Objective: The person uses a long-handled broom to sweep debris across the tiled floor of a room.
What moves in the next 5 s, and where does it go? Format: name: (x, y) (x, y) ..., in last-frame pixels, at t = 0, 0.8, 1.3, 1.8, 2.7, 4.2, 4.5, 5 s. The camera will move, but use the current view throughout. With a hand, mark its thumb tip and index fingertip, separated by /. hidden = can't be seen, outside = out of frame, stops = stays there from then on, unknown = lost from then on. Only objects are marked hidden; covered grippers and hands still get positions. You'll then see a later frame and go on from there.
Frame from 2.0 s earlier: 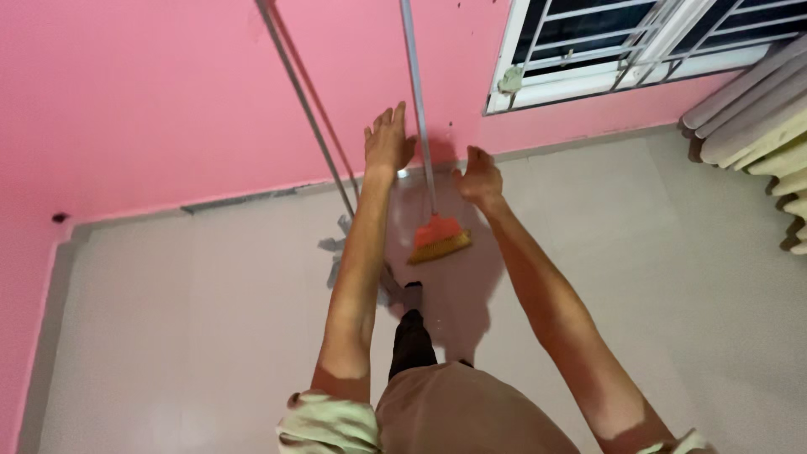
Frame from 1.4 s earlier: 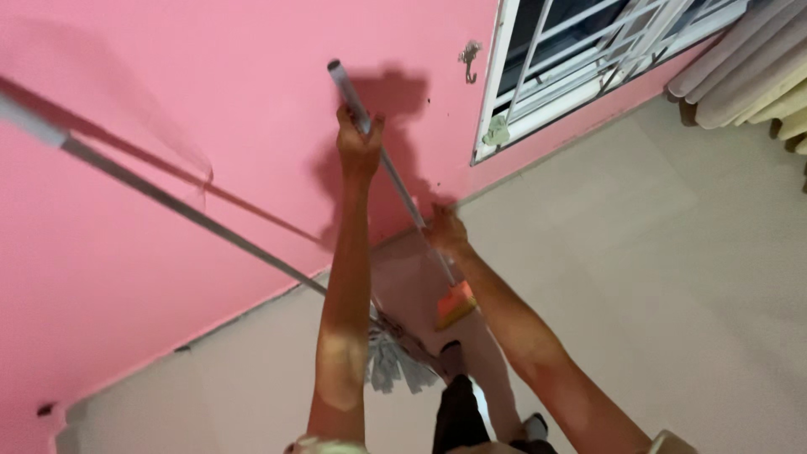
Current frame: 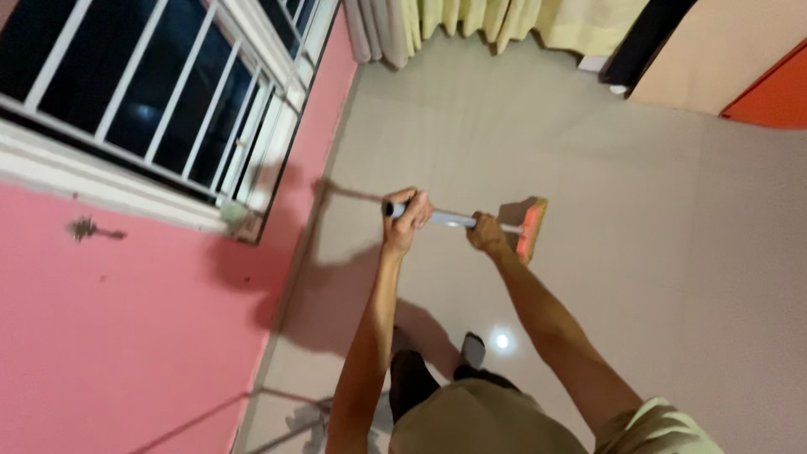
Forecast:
long-handled broom with orange head: (459, 221) (434, 169) (552, 187) (508, 177) (572, 160) (611, 178) (568, 163) (570, 133)
left hand: (422, 193)/(412, 219) (419, 142)/(401, 168) (525, 166)/(518, 190) (500, 138)/(486, 168) (562, 143)/(547, 170) (607, 155)/(591, 179) (567, 130)/(554, 158) (605, 105)/(586, 131)
right hand: (468, 222)/(473, 222) (434, 187)/(437, 176) (546, 189)/(556, 186) (498, 178)/(508, 172) (556, 167)/(561, 164) (590, 183)/(598, 173) (541, 176)/(547, 172) (538, 156)/(538, 146)

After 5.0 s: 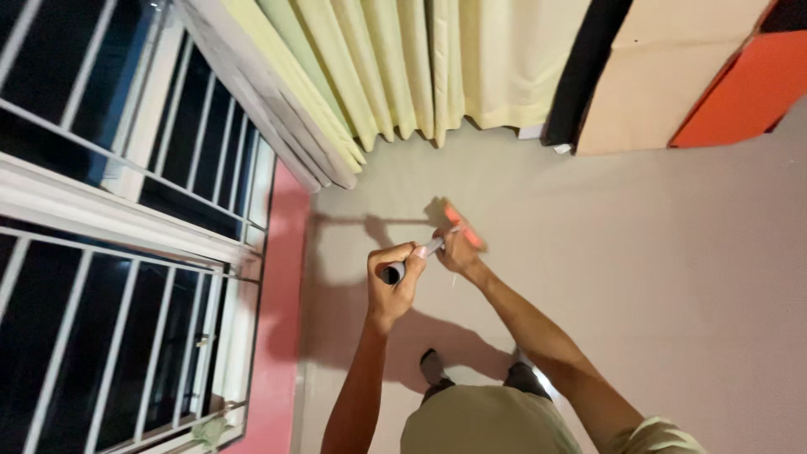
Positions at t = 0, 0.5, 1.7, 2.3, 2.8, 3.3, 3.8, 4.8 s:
long-handled broom with orange head: (434, 246) (511, 258) (548, 256) (487, 263) (530, 258) (551, 264) (547, 262) (564, 245)
left hand: (421, 248)/(415, 270) (481, 255)/(480, 276) (537, 269)/(536, 286) (486, 259)/(478, 283) (532, 276)/(520, 294) (537, 265)/(528, 285) (581, 265)/(576, 277) (587, 238)/(574, 262)
right hand: (441, 247)/(437, 239) (515, 251)/(516, 245) (546, 254)/(547, 246) (483, 268)/(480, 257) (523, 256)/(520, 246) (543, 266)/(545, 257) (534, 263)/(528, 252) (541, 247)/(543, 236)

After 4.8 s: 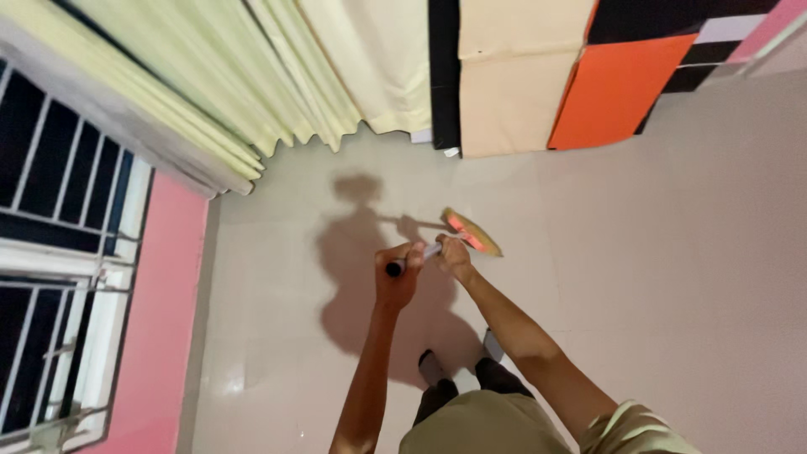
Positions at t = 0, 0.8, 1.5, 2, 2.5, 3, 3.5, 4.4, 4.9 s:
long-handled broom with orange head: (434, 248) (503, 239) (469, 253) (499, 248) (517, 255) (486, 261) (564, 260) (526, 272) (605, 264)
left hand: (417, 245)/(409, 270) (481, 243)/(476, 265) (469, 252)/(464, 275) (491, 261)/(489, 278) (492, 256)/(488, 277) (497, 269)/(489, 293) (560, 278)/(557, 293) (558, 279)/(539, 308) (620, 284)/(616, 297)
right hand: (433, 249)/(437, 238) (507, 242)/(509, 232) (464, 260)/(462, 243) (498, 249)/(500, 236) (517, 254)/(519, 242) (477, 261)/(475, 251) (558, 258)/(559, 251) (512, 268)/(512, 256) (585, 260)/(589, 248)

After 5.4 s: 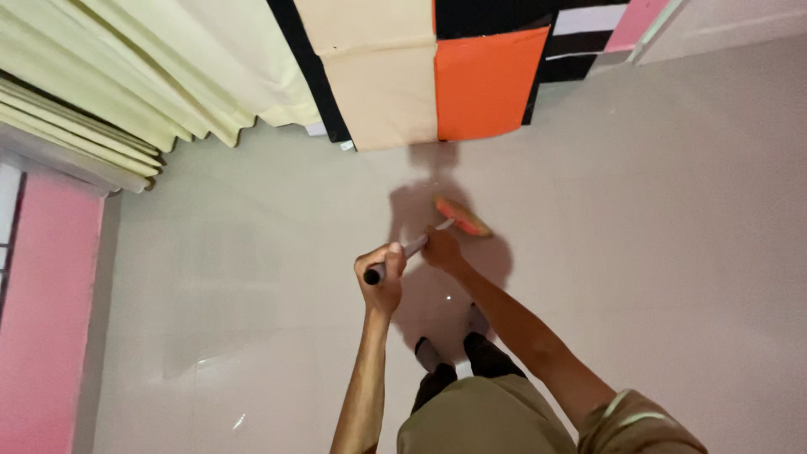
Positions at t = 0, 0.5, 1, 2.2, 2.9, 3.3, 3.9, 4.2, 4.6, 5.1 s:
long-handled broom with orange head: (419, 243) (452, 241) (496, 243) (534, 247) (450, 257) (511, 233) (526, 246) (511, 258) (560, 242) (581, 251)
left hand: (393, 246)/(389, 274) (447, 263)/(434, 290) (475, 263)/(473, 283) (509, 256)/(511, 280) (463, 275)/(459, 297) (505, 258)/(508, 277) (519, 261)/(518, 287) (532, 272)/(528, 300) (573, 281)/(563, 301) (573, 272)/(569, 294)
right hand: (420, 239)/(423, 234) (454, 241)/(456, 232) (491, 237)/(498, 227) (528, 234)/(534, 228) (446, 253)/(443, 243) (506, 227)/(508, 216) (516, 241)/(516, 235) (499, 252)/(499, 245) (538, 220)/(539, 219) (569, 238)/(569, 241)

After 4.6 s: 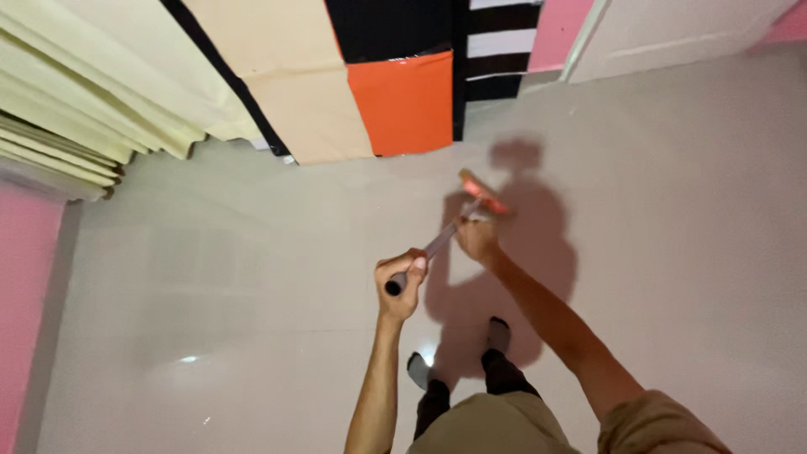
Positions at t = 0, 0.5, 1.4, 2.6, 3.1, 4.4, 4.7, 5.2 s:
long-handled broom with orange head: (448, 232) (479, 243) (510, 240) (541, 237) (620, 248) (647, 276) (590, 288) (584, 306)
left hand: (420, 258)/(417, 278) (440, 255)/(443, 277) (499, 256)/(497, 276) (550, 252)/(550, 270) (617, 258)/(613, 279) (650, 285)/(650, 306) (604, 294)/(599, 322) (658, 352)/(638, 371)
right hand: (449, 217)/(452, 216) (486, 234)/(488, 238) (513, 235)/(512, 234) (536, 238)/(532, 230) (608, 249)/(610, 242) (630, 267)/(630, 269) (569, 282)/(571, 278) (554, 291)/(556, 282)

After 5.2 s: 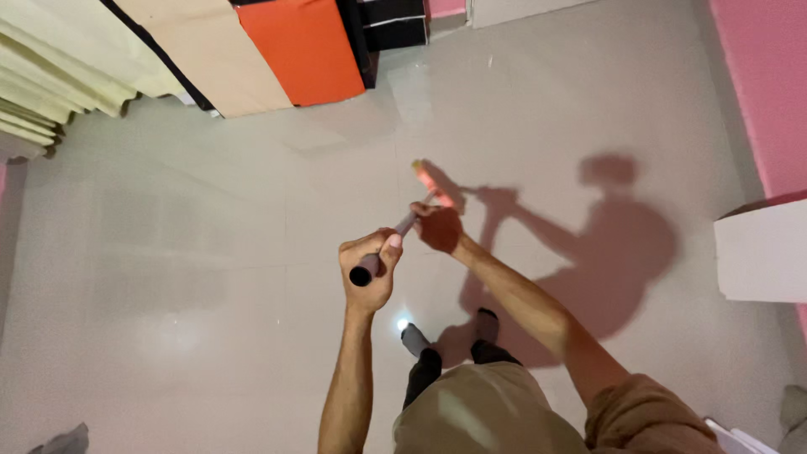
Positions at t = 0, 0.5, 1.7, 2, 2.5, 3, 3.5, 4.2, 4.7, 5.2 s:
long-handled broom with orange head: (406, 223) (496, 240) (432, 245) (384, 257) (324, 281) (386, 272) (316, 265) (315, 253) (288, 275) (208, 262)
left hand: (398, 239)/(393, 262) (468, 250)/(467, 270) (397, 262)/(399, 283) (335, 269)/(341, 294) (277, 302)/(273, 328) (333, 292)/(337, 312) (267, 270)/(268, 295) (246, 291)/(252, 310) (210, 283)/(221, 303) (148, 272)/(146, 297)
right hand: (416, 222)/(418, 213) (505, 237)/(506, 230) (444, 237)/(446, 230) (404, 253)/(405, 251) (355, 263)/(353, 263) (408, 265)/(410, 258) (339, 258)/(340, 255) (350, 247)/(352, 236) (317, 269)/(320, 259) (242, 263)/(246, 235)

